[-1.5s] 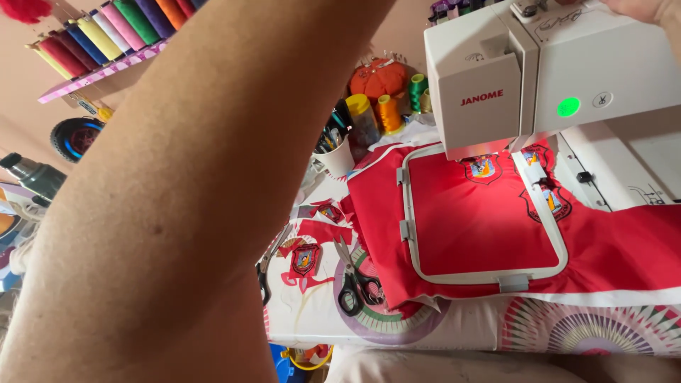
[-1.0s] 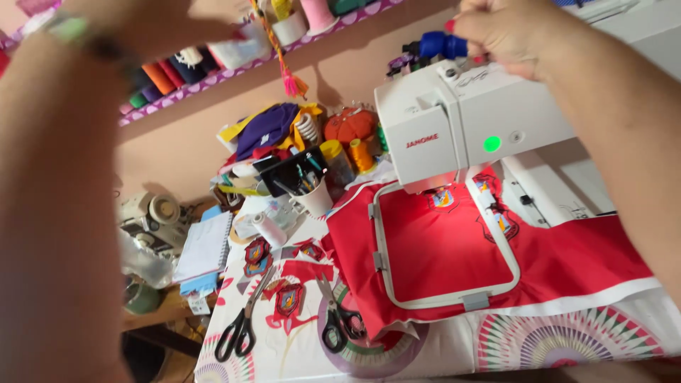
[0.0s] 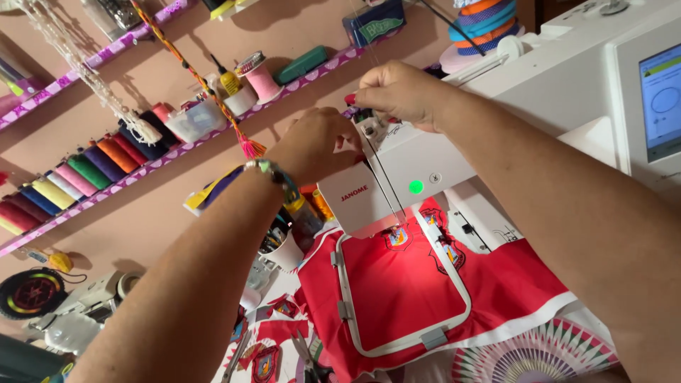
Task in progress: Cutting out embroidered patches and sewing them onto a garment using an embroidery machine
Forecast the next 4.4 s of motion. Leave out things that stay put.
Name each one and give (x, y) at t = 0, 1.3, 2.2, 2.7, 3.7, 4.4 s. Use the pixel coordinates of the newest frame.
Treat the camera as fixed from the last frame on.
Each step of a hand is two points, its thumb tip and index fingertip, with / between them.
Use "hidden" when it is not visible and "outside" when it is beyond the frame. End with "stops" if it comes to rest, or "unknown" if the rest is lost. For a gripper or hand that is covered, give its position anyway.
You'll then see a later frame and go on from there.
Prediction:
thin dark embroidery thread: (381, 176) (375, 64) (356, 63) (344, 63) (348, 94) (363, 103)
left hand: (357, 155)/(358, 152) (112, 298)/(94, 296) (306, 330)/(328, 326) (355, 113)/(361, 104) (346, 103)/(335, 117) (355, 101)/(347, 115)
right hand: (351, 98)/(375, 104) (355, 100)/(370, 109) (353, 85)/(365, 95) (347, 70)/(363, 99) (381, 111)/(358, 100) (390, 103)/(389, 103)

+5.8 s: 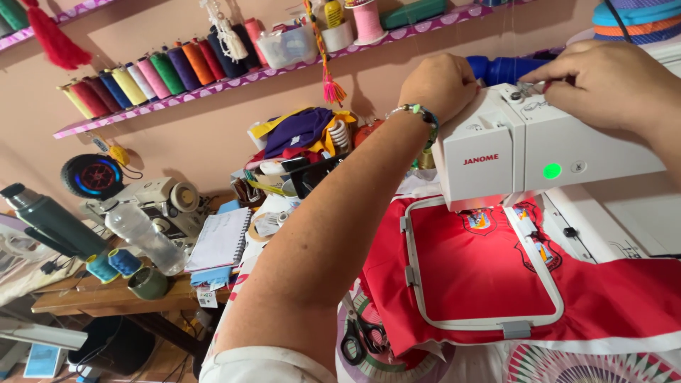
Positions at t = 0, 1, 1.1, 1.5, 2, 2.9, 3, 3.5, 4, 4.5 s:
left hand: (469, 84)/(468, 97) (515, 225)/(511, 234) (499, 229)/(502, 243) (462, 248)/(465, 258) (516, 139)/(516, 144) (515, 203)/(532, 198) (491, 232)/(492, 237) (462, 266)/(470, 262) (447, 257)/(452, 254) (437, 259)/(451, 251)
right hand: (552, 86)/(522, 79) (558, 87)/(521, 83) (557, 88)/(521, 84) (555, 88)/(521, 83) (559, 88)/(523, 81) (552, 85)/(518, 81) (558, 83)/(531, 58) (548, 227)/(515, 223) (530, 227)/(472, 214) (514, 257)/(491, 242)

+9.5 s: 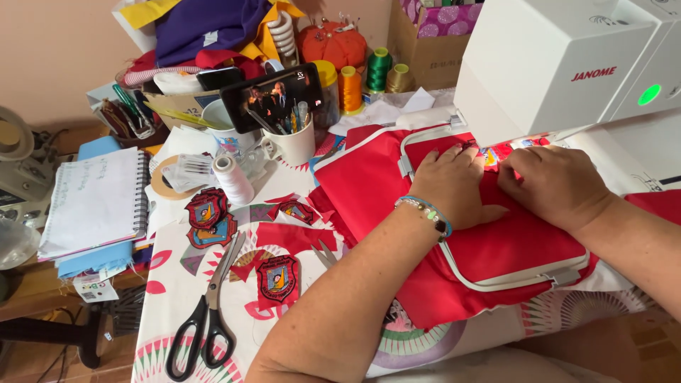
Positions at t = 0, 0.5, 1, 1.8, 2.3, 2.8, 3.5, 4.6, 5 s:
right hand: (514, 165)/(523, 175) (510, 160)/(525, 176) (509, 160)/(523, 176) (508, 155)/(514, 161) (511, 156)/(514, 163) (511, 166)/(507, 166) (510, 162)/(506, 157) stops

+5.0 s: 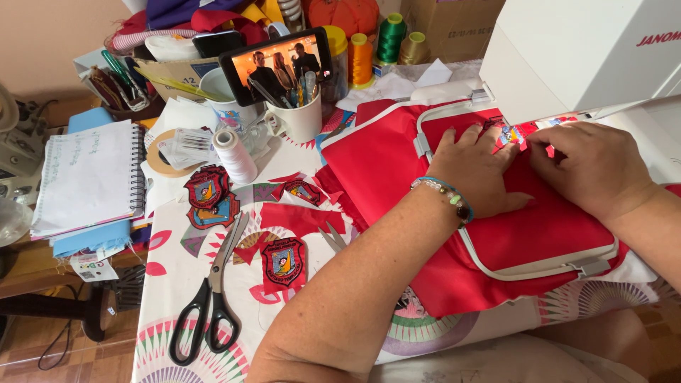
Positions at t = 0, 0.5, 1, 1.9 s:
right hand: (539, 144)/(535, 139) (539, 141)/(534, 137) (538, 137)/(533, 135) (531, 131)/(526, 129)

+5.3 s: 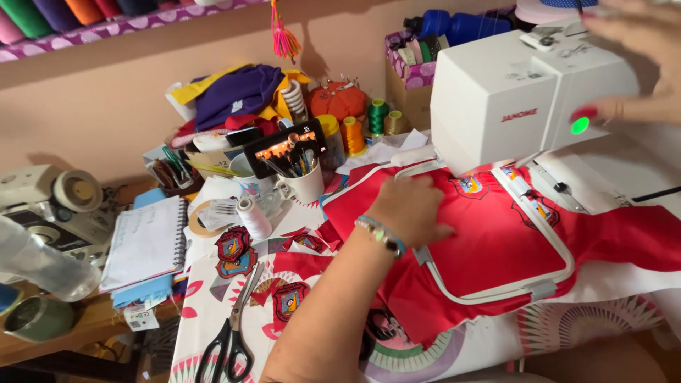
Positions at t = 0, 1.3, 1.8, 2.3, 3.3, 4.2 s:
small black-handled scissors: (343, 295) (343, 295) (343, 295) (343, 295) (364, 335) (291, 315)
embroidered shield patch on red scrap: (289, 300) (289, 300) (289, 300) (289, 300) (277, 297) (211, 234)
left hand: (457, 234)/(434, 208) outside outside outside (286, 301)/(271, 300) (209, 230)/(210, 240)
right hand: (591, 115)/(588, 13) (578, 130)/(581, 34) unknown

